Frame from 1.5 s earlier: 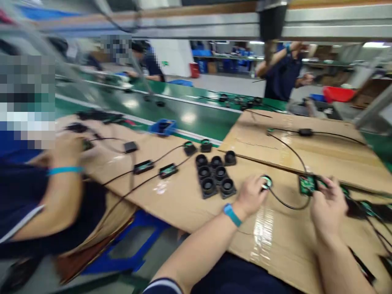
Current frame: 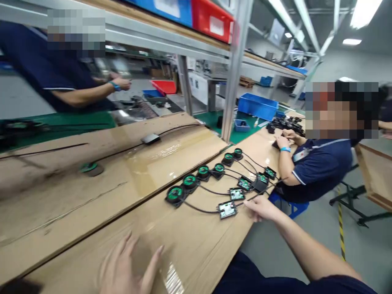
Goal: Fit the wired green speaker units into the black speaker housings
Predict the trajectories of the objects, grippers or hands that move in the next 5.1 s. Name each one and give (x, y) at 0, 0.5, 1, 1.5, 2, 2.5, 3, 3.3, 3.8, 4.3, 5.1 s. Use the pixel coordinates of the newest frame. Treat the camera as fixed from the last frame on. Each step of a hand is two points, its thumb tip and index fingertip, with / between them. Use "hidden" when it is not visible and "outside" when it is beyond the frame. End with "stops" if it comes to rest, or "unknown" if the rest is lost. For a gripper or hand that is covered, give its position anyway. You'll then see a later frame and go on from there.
wired green speaker unit: (91, 168) (91, 168) (90, 165) (82, 250) (141, 274) (127, 271) (113, 288) (114, 286) (122, 283) (129, 256) (135, 241)
black speaker housing: outside outside (97, 270) (92, 272) outside outside (116, 292) (118, 289) (124, 286) (133, 259) (132, 246)
left hand: (157, 249)/(136, 229) outside/(102, 275) (113, 264)/(82, 264) (110, 266)/(70, 271) (109, 283)/outside (103, 286)/outside (121, 286)/(104, 278) (115, 291)/(107, 278) (143, 283)/(109, 269) outside outside/(77, 289)
right hand: (245, 205)/(251, 214) (158, 188)/(165, 185) (96, 173)/(92, 165) (74, 269)/(75, 240) (146, 281)/(126, 279) (125, 286)/(112, 274) outside/(99, 287) outside/(111, 280) outside/(111, 282) (132, 271)/(138, 247) (123, 271)/(124, 248)

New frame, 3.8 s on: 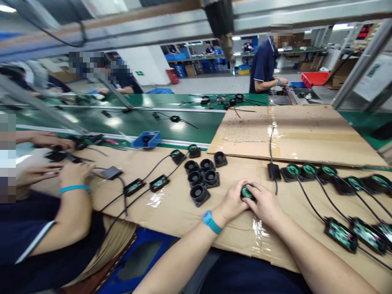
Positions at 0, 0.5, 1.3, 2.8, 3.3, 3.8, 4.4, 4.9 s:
wired green speaker unit: (247, 192) (251, 183) (264, 178) (29, 194) (143, 145) (158, 147) stops
black speaker housing: (246, 194) (251, 186) (260, 179) (33, 202) (147, 147) (160, 150) stops
black speaker housing: (220, 159) (220, 159) (220, 159) (220, 159) (220, 159) (220, 159) (224, 156) (254, 184)
left hand: (254, 203)/(248, 180) (237, 198)/(233, 171) (243, 205)/(241, 176) (33, 201)/(17, 192) (148, 150)/(146, 143) (155, 145)/(152, 142) (226, 161)/(226, 151) (257, 192)/(252, 174)
right hand: (247, 198)/(245, 187) (252, 192)/(255, 183) (255, 187)/(258, 177) (254, 183)/(256, 181) unknown

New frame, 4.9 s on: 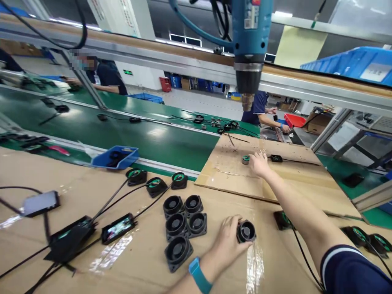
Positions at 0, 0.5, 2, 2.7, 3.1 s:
wired green speaker unit: (246, 160) (249, 171) (239, 229) (241, 228) (238, 229)
black speaker housing: (246, 231) (242, 219) (237, 233) stops
left hand: (251, 247)/(247, 221) (249, 234)/(241, 215) (249, 249)/(242, 222) (219, 232)/(223, 214) (230, 238)/(226, 218)
right hand: (251, 165)/(249, 157) (245, 171)/(249, 170) (240, 240)/(241, 228) (239, 237)/(239, 225) (237, 239)/(238, 223)

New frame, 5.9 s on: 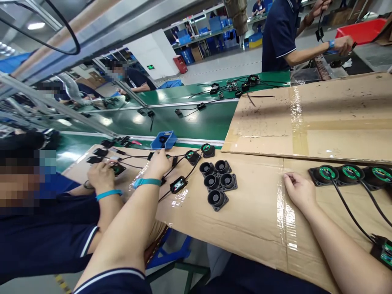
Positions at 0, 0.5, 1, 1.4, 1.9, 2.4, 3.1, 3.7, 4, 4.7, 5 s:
wired green speaker unit: hidden hidden (270, 118) (268, 117) (264, 157) (273, 196) (268, 202) (276, 191) (277, 192) (278, 184) (271, 184)
black speaker housing: (228, 181) (235, 177) (264, 179) (262, 177) (259, 173) (271, 193) (272, 197) (279, 187) (278, 187) (278, 181) (271, 181)
left hand: (175, 158)/(170, 152) (243, 183)/(235, 178) (271, 186)/(263, 168) (266, 183)/(261, 170) (261, 180)/(260, 170) (269, 198)/(271, 184) (269, 197)/(257, 168) (249, 177)/(252, 169) (247, 176)/(252, 171) (292, 188)/(275, 175) (276, 188)/(270, 177)
right hand: (286, 176)/(285, 177) (286, 177)/(285, 177) (286, 155)/(285, 151) (272, 121)/(269, 112) (264, 160)/(266, 148) (266, 198)/(271, 186) (268, 198)/(267, 187) (272, 191)/(279, 179) (270, 191)/(275, 179) (308, 169)/(309, 167) (303, 171)/(302, 171)

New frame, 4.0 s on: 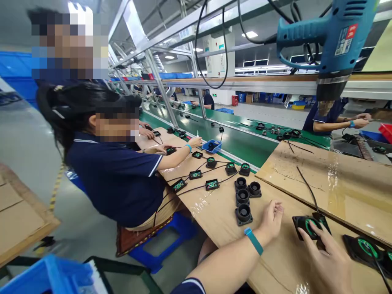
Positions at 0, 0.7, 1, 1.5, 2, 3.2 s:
wired green speaker unit: (311, 227) (312, 222) (305, 219) (293, 191) (215, 166) (248, 164)
black speaker housing: (306, 229) (305, 223) (297, 219) (275, 193) (211, 170) (245, 167)
left hand: (282, 202)/(283, 201) (322, 235)/(304, 216) (305, 228)/(299, 215) (288, 203)/(286, 187) (220, 177)/(221, 168) (251, 169)/(249, 161)
right hand: (299, 227)/(303, 220) (344, 222)/(343, 223) (337, 222)/(335, 225) (338, 221)/(331, 228) (319, 217)/(318, 222) (316, 217)/(313, 222)

